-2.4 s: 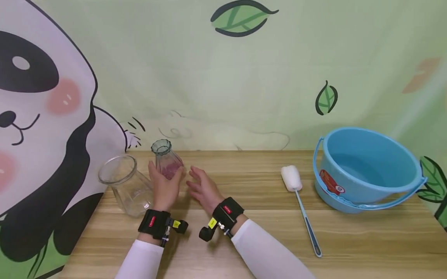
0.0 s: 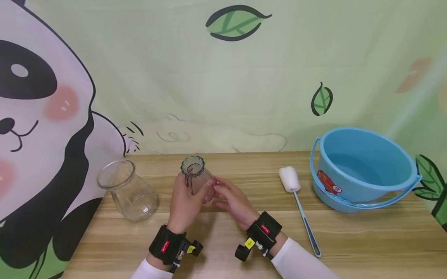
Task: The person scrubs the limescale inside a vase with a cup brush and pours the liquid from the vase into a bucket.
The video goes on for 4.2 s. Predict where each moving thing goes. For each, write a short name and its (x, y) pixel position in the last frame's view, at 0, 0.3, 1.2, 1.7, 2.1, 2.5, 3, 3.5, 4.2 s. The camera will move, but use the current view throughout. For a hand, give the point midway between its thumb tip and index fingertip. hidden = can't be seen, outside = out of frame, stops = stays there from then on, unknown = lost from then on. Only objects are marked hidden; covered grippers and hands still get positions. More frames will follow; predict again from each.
small purple ribbed glass vase: (198, 178) (208, 183) (250, 207) (255, 212) stops
left hand: (202, 172) (212, 177) (251, 200) (256, 204) (256, 205) (256, 206) (254, 206) stops
right hand: (213, 179) (219, 186) (252, 208) (256, 212) (255, 213) (255, 212) (256, 210) (257, 210) (265, 207)

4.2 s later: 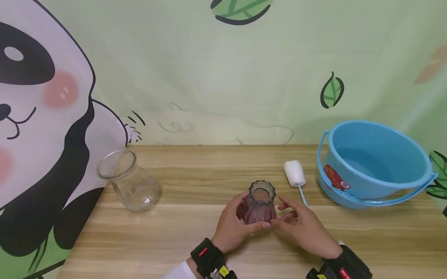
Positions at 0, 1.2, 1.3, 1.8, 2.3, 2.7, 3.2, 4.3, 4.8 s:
blue cup brush with white sponge head: (305, 201) (306, 205) (306, 205) (314, 200) (311, 190) (307, 178) (305, 170) (312, 182) (309, 172)
right hand: (269, 202) (302, 219) (304, 218) (311, 206) (307, 195) (305, 180) (299, 166) (343, 169) (368, 161)

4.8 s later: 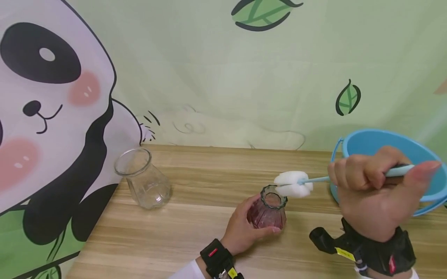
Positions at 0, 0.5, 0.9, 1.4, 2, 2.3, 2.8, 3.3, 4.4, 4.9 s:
blue cup brush with white sponge head: (326, 179) (307, 186) (302, 184) (295, 178) (288, 178) (285, 178) (281, 180) hidden (272, 189) (271, 194)
right hand: (388, 171) (350, 172) (337, 159) (323, 150) (306, 149) (300, 150) (293, 151) unknown

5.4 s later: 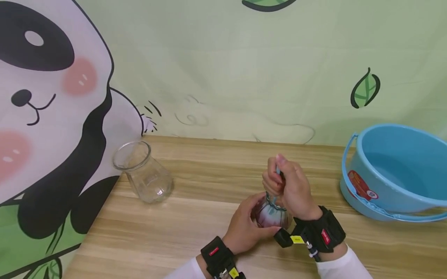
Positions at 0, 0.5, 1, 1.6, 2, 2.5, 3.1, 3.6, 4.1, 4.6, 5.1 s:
blue cup brush with white sponge head: (275, 196) (280, 195) (289, 191) (287, 193) (283, 194) (281, 192) (275, 193) (274, 194) (277, 194) (285, 196) (279, 198)
right hand: (272, 167) (285, 164) (306, 164) (297, 173) (291, 175) (289, 164) (276, 164) (275, 164) (281, 163) (291, 169) (279, 173)

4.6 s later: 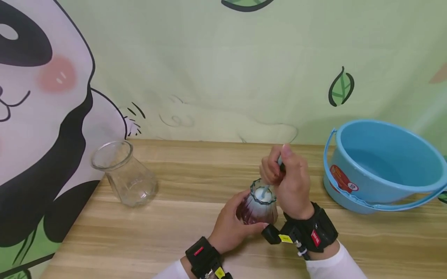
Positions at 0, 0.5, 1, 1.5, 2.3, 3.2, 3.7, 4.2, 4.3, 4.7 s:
right hand: (273, 159) (261, 164) (255, 163) (260, 164) (256, 163) (254, 156) (258, 153) (263, 154) (259, 154) (253, 157)

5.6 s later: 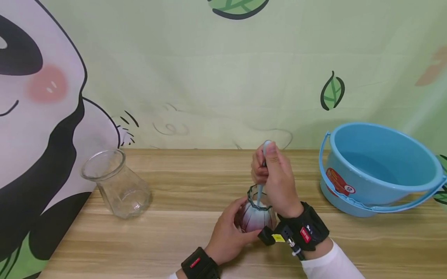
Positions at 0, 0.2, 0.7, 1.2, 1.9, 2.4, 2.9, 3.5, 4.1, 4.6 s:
right hand: (260, 154) (266, 151) (268, 150) (255, 157) (259, 156) (272, 151) (259, 158) (249, 159) (261, 158) (267, 158)

